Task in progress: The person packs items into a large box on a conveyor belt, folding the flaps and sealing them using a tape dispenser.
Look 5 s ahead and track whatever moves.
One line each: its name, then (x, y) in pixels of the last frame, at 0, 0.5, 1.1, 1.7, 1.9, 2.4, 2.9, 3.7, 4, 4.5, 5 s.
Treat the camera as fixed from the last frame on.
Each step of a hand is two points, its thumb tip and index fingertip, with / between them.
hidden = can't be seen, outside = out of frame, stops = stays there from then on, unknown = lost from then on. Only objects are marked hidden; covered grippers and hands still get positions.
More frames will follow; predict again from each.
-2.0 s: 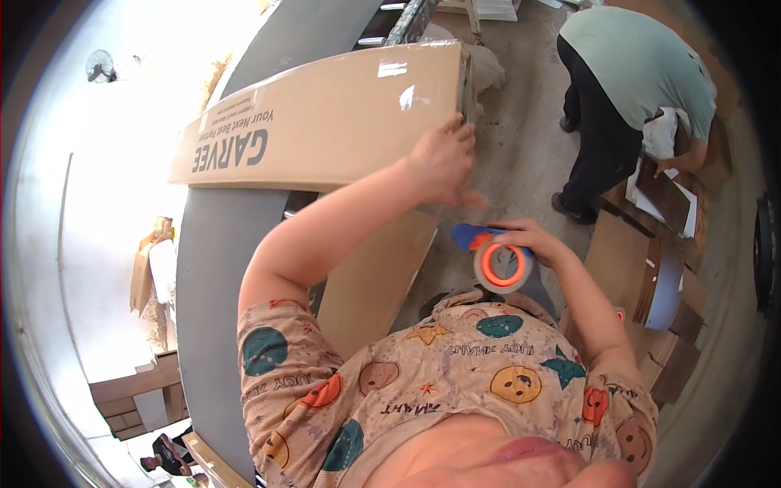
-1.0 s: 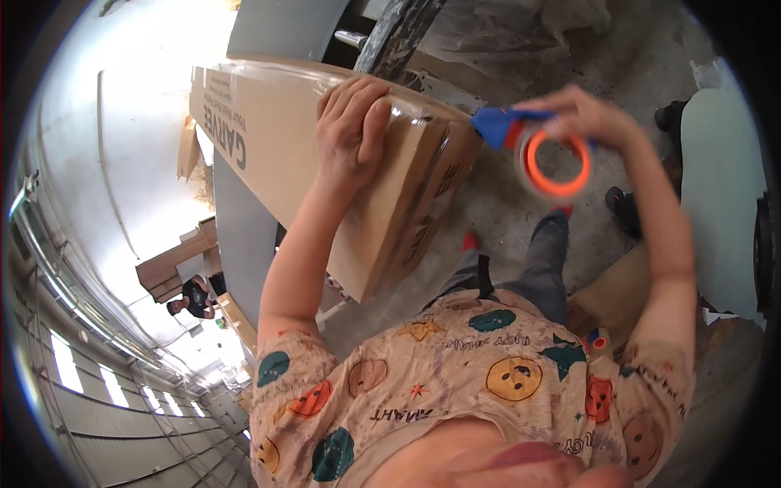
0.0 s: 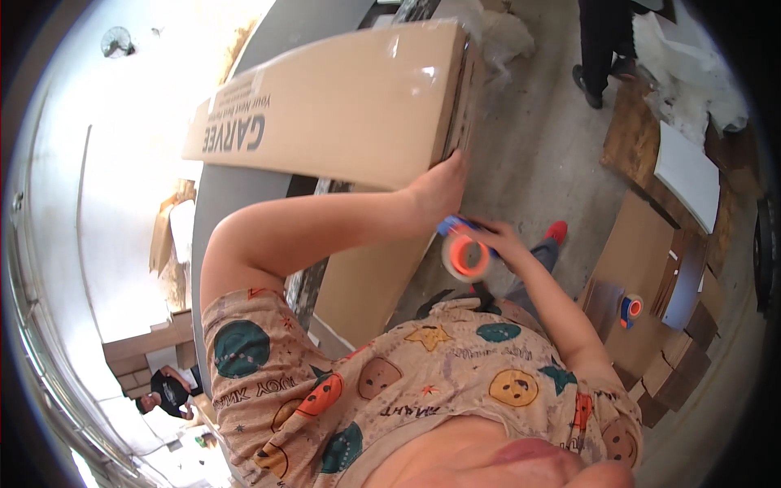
blue and orange tape dispenser: (465, 249) (622, 216) (618, 101) (640, 44) outside outside hidden hidden hidden hidden hidden
long sealed GARVEE cardboard box: (342, 110) (326, 144) (268, 136) (242, 113) stops
left hand: (441, 198)/(447, 178) (406, 43)/(391, 54) (389, 26)/(378, 42) outside outside outside unknown
right hand: (474, 231)/(468, 222) (635, 204)/(625, 202) (629, 99)/(613, 98) (647, 43)/(636, 43) (639, 1)/outside outside unknown

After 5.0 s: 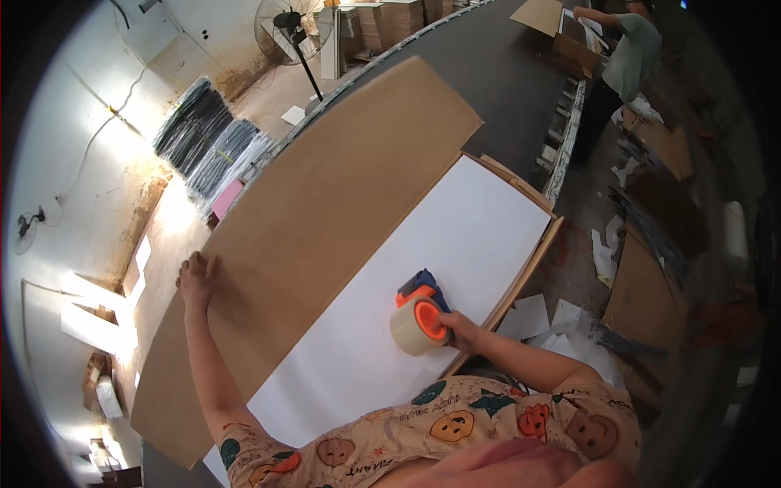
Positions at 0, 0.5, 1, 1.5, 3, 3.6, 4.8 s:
blue and orange tape dispenser: (421, 316) (554, 313) (562, 211) hidden hidden hidden hidden
long GARVEE cardboard box with white lining: (360, 281) (376, 355) (389, 327) (409, 322) (324, 403) (275, 441) (341, 362)
left hand: (213, 261)/(200, 259) (396, 433)/(374, 423) (413, 434)/(399, 426) (338, 458)/(329, 451) (309, 445)/(291, 435) outside/(244, 487) (287, 456)/(269, 452)
right hand: (432, 318)/(419, 319) (570, 316)/(542, 312) (563, 210)/(560, 213) (503, 180)/(494, 179) (371, 394)/(352, 393) (331, 428)/(309, 423) (404, 363)/(397, 345)

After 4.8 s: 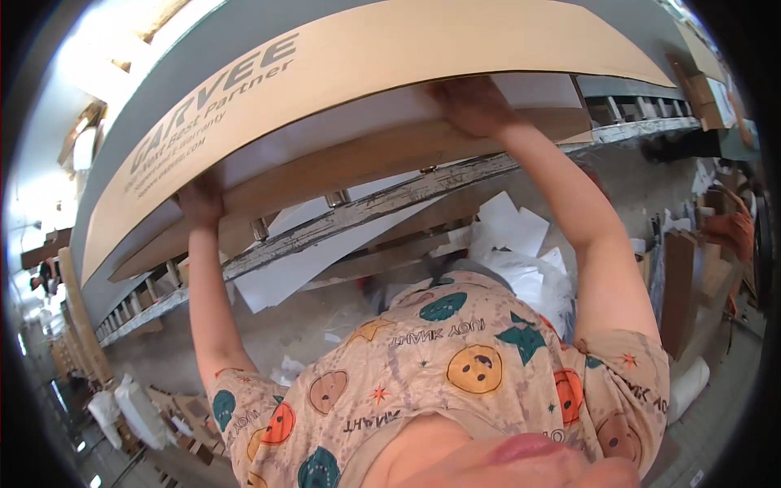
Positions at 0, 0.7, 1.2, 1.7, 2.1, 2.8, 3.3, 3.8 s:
blue and orange tape dispenser: hidden hidden hidden hidden hidden hidden (538, 227) (449, 142)
long GARVEE cardboard box with white lining: (354, 91) (361, 117) (347, 126) (346, 136) (411, 115) (418, 92) (328, 143) (327, 83)
left hand: (214, 167)/(198, 149) (393, 157)/(374, 150) (447, 139)/(433, 98) (431, 166)/(421, 134) (424, 166)/(431, 111) (402, 164)/(415, 112) (431, 153)/(433, 114) (423, 153)/(417, 117)
right hand: (438, 100)/(439, 85) (477, 132)/(438, 94) (464, 116)/(437, 90) (391, 14)/(398, 7) (456, 38)/(446, 19) (522, 84)/(520, 74) (548, 227)/(538, 213) (437, 141)/(460, 114)

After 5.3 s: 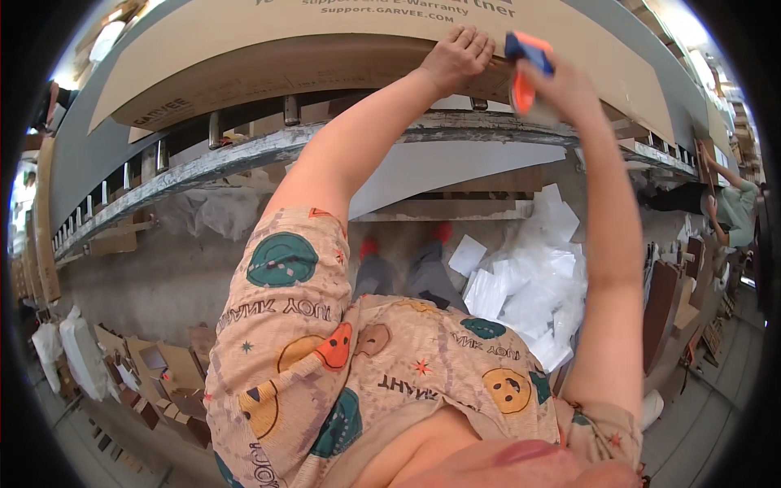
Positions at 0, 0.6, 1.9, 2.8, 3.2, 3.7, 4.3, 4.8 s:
blue and orange tape dispenser: (527, 71) (506, 118) (349, 4) (344, 0) (255, 59) (204, 106) (214, 133) (94, 147)
left hand: (490, 62)/(491, 41) (484, 74)/(515, 40) (191, 103)/(177, 86) (233, 77)/(229, 41) (229, 77)/(217, 46) (203, 88)/(203, 68) (203, 95)/(212, 55) (125, 124)/(115, 113)
right hand: (530, 75)/(548, 64) (494, 101)/(495, 94) outside outside (270, 34)/(297, 38) (207, 112)/(236, 86) (199, 133)/(223, 118) (94, 132)/(110, 109)

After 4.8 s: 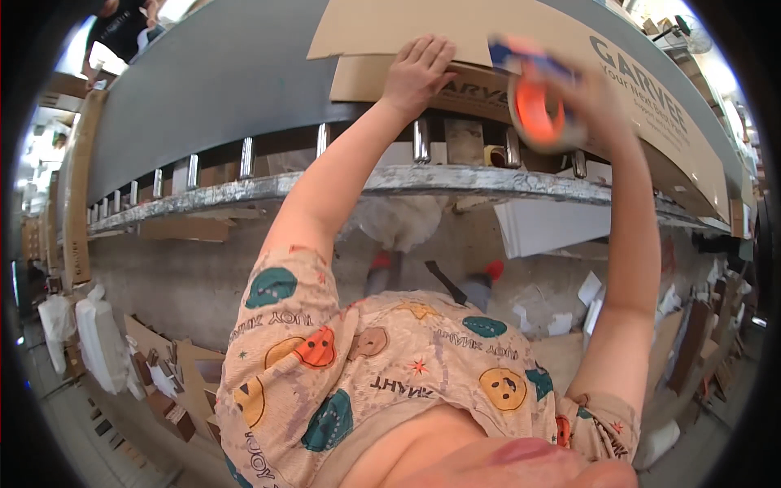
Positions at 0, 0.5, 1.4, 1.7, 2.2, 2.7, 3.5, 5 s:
blue and orange tape dispenser: (537, 95) (470, 144) (612, 199) (608, 187) (597, 159) (474, 71) (516, 98) (711, 233)
left hand: (455, 73)/(455, 45) (445, 73)/(452, 52) (593, 150)/(603, 177) (592, 147)/(602, 163) (542, 112)/(573, 133) (356, 47)/(342, 47) (242, 58)/(210, 87) (698, 217)/(711, 205)
right hand: (544, 73)/(551, 63) (457, 140)/(488, 128) (624, 232)/(633, 187) (614, 219)/(631, 186) (611, 194)/(615, 158) (513, 107)/(487, 65) (561, 159)/(538, 139) (711, 244)/(714, 226)

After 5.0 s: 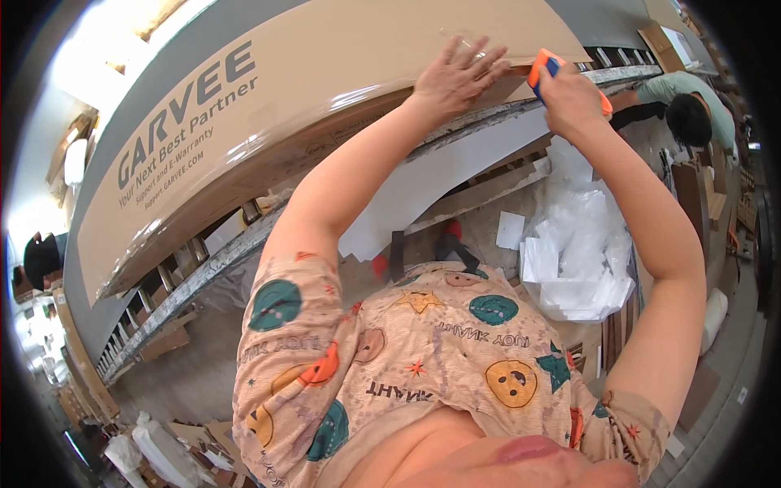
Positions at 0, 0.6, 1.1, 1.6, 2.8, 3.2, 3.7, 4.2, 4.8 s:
blue and orange tape dispenser: (561, 83) (463, 3) (425, 13) stops
long GARVEE cardboard box with white lining: (311, 122) (311, 122) (240, 149) (236, 151) (417, 164) (408, 184) (419, 177) (399, 168) (312, 205)
left hand: (491, 88)/(498, 51) (526, 85)/(528, 61) (184, 176)/(155, 198) (149, 224)/(152, 254) (452, 188)/(393, 178) (403, 210)/(373, 194) (391, 195)/(375, 179) (374, 193)/(364, 180) (376, 191)/(331, 198)
right hand: (560, 103)/(545, 72) outside (476, 8)/(479, 1) (454, 7)/outside (449, 109)/(420, 83) (415, 134)/(388, 125) (392, 130)/(360, 126) (441, 165)/(443, 181) (364, 149)/(385, 160)

